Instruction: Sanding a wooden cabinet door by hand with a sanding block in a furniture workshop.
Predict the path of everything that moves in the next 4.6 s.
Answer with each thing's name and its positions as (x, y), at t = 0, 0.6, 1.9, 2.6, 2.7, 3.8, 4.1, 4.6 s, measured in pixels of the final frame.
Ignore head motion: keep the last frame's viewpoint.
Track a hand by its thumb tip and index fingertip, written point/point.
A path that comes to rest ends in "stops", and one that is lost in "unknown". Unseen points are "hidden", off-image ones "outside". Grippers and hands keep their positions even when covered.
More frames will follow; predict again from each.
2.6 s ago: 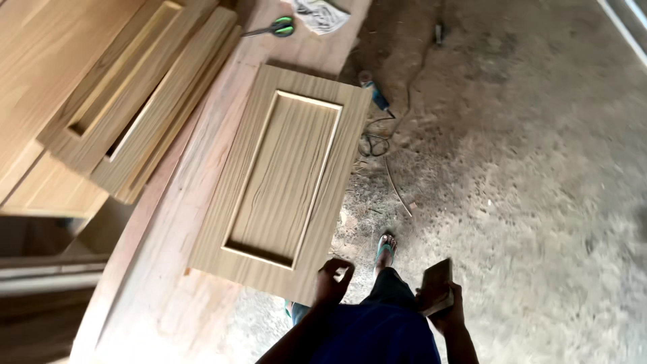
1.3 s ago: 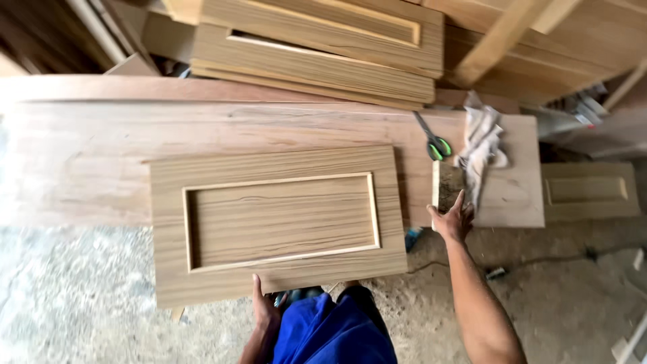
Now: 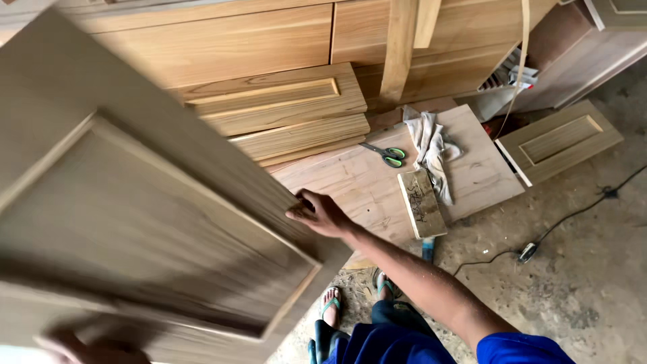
wooden cabinet door with wide recessed panel: (142, 222) (296, 256) (324, 236) (324, 242) (321, 241) (300, 242) (286, 240) (284, 249)
wooden sanding block: (422, 203) (422, 203) (443, 204) (352, 316) (385, 287) (267, 332) (332, 299) (320, 309)
left hand: (42, 343)/(73, 323) (332, 187)/(314, 192) (323, 232)/(310, 204) (325, 236)/(314, 208) (324, 235)/(312, 208) (315, 233)/(304, 206) (316, 235)/(307, 208) (303, 232)/(305, 211)
right hand: (289, 217)/(292, 209) (300, 331)/(314, 346) (428, 218)/(457, 198) (349, 314)/(365, 297) (381, 293)/(406, 279) (247, 321)/(277, 330) (297, 311)/(301, 323) (337, 301)/(328, 303)

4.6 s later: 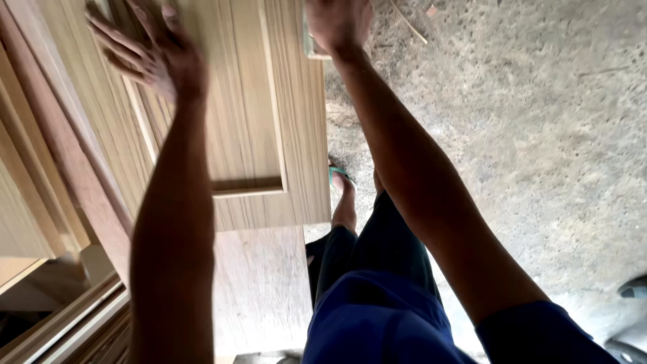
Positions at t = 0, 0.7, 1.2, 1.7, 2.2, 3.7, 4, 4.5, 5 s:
wooden cabinet door with wide recessed panel: (210, 66) (191, 54) (194, 62) (183, 27) (175, 15) (180, 32) (180, 29) (183, 18) (193, 49)
wooden sanding block: (326, 22) (333, 46) (334, 26) outside outside outside outside outside outside
left hand: (170, 9)/outside (141, 100)/(103, 77) (143, 104)/(80, 95) (148, 98)/(80, 83) (141, 84)/(71, 66) (144, 94)/(77, 72) (139, 90)/(72, 72) (148, 96)/(76, 72) (150, 113)/(88, 96)
right hand: outside (300, 83)/(336, 45) (293, 7)/outside outside outside outside outside outside outside

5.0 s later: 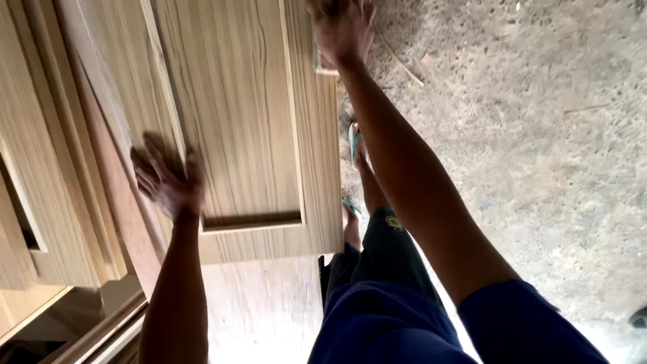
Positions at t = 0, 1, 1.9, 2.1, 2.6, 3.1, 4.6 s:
wooden cabinet door with wide recessed panel: (231, 101) (227, 108) (229, 101) (220, 77) (223, 90) (226, 94) (235, 127)
wooden sanding block: (334, 28) (341, 172) (339, 172) (338, 172) outside outside (335, 96)
right hand: outside (318, 192)/(338, 160) unknown

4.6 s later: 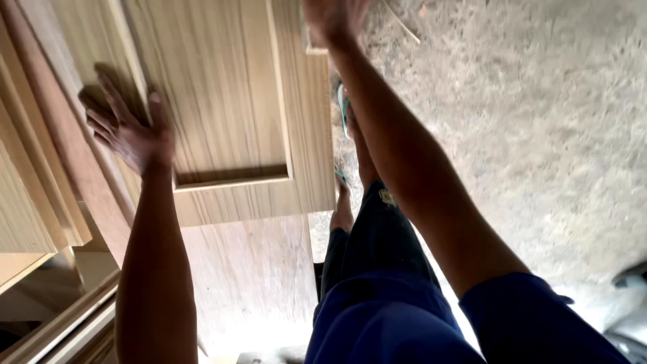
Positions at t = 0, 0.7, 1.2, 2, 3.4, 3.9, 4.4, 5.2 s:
wooden cabinet door with wide recessed panel: (207, 61) (196, 47) (191, 42) (186, 14) (190, 9) (204, 56) (200, 68) (194, 46)
wooden sanding block: (326, 20) (332, 52) outside hidden (326, 48) (325, 50) (324, 51) (329, 179)
right hand: (321, 2)/outside (305, 86)/(336, 42) outside unknown

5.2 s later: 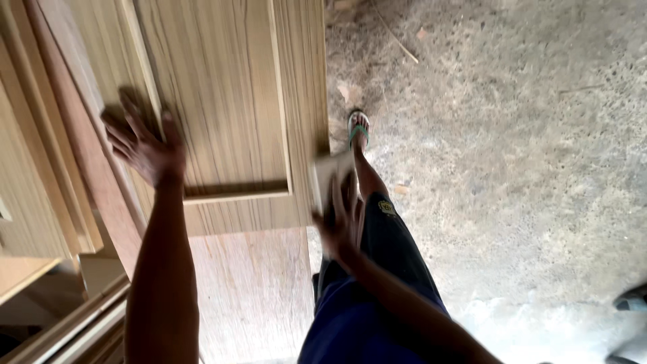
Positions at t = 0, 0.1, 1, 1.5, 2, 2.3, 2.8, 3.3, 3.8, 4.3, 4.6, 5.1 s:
wooden cabinet door with wide recessed panel: (214, 73) (215, 70) (217, 33) (210, 36) (213, 36) (211, 35) (198, 22) (209, 26) (218, 28) (216, 32) (222, 28) (220, 37)
wooden sanding block: (336, 197) (335, 188) outside outside outside outside outside outside outside outside outside outside
left hand: (165, 111)/(118, 100) (166, 111)/(120, 99) (186, 108)/(135, 89) (170, 101)/(118, 77) (161, 99)/(110, 78) (187, 58)/(126, 64) (275, 15)/(225, 20) outside/(228, 15) outside/(223, 7) outside/(227, 12) outside/(222, 8) outside/(234, 14)
right hand: (312, 195)/(336, 163) (309, 194)/(335, 159) outside outside outside outside outside outside outside outside outside outside

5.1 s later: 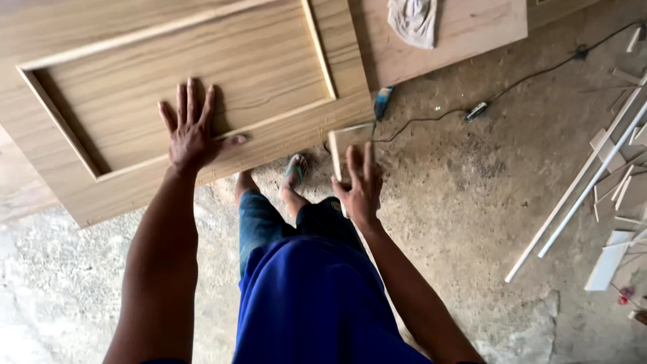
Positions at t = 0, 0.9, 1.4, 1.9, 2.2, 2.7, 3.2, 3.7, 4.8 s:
wooden cabinet door with wide recessed panel: (182, 81) (182, 86) (177, 77) (186, 79) (186, 68) (180, 72) (177, 73) (178, 74) (171, 65)
wooden sanding block: (354, 164) (344, 143) (328, 150) (346, 140) (374, 126) (333, 149) (359, 194) (307, 220) (321, 160)
left hand: (242, 141)/(211, 86) (244, 140)/(214, 84) (271, 180)/(259, 149) (261, 167)/(255, 157) (260, 163)/(253, 158) (261, 163)/(258, 159) (275, 160)/(271, 152) (283, 151)/(283, 146) (281, 148)/(279, 148)
right hand: (332, 171)/(348, 143) (333, 161)/(340, 131) (330, 170)/(330, 138) (340, 158)/(350, 124) (351, 142)/(368, 108) (323, 165)/(329, 130) (338, 199)/(369, 167) (287, 217)/(330, 199) (299, 170)/(325, 139)

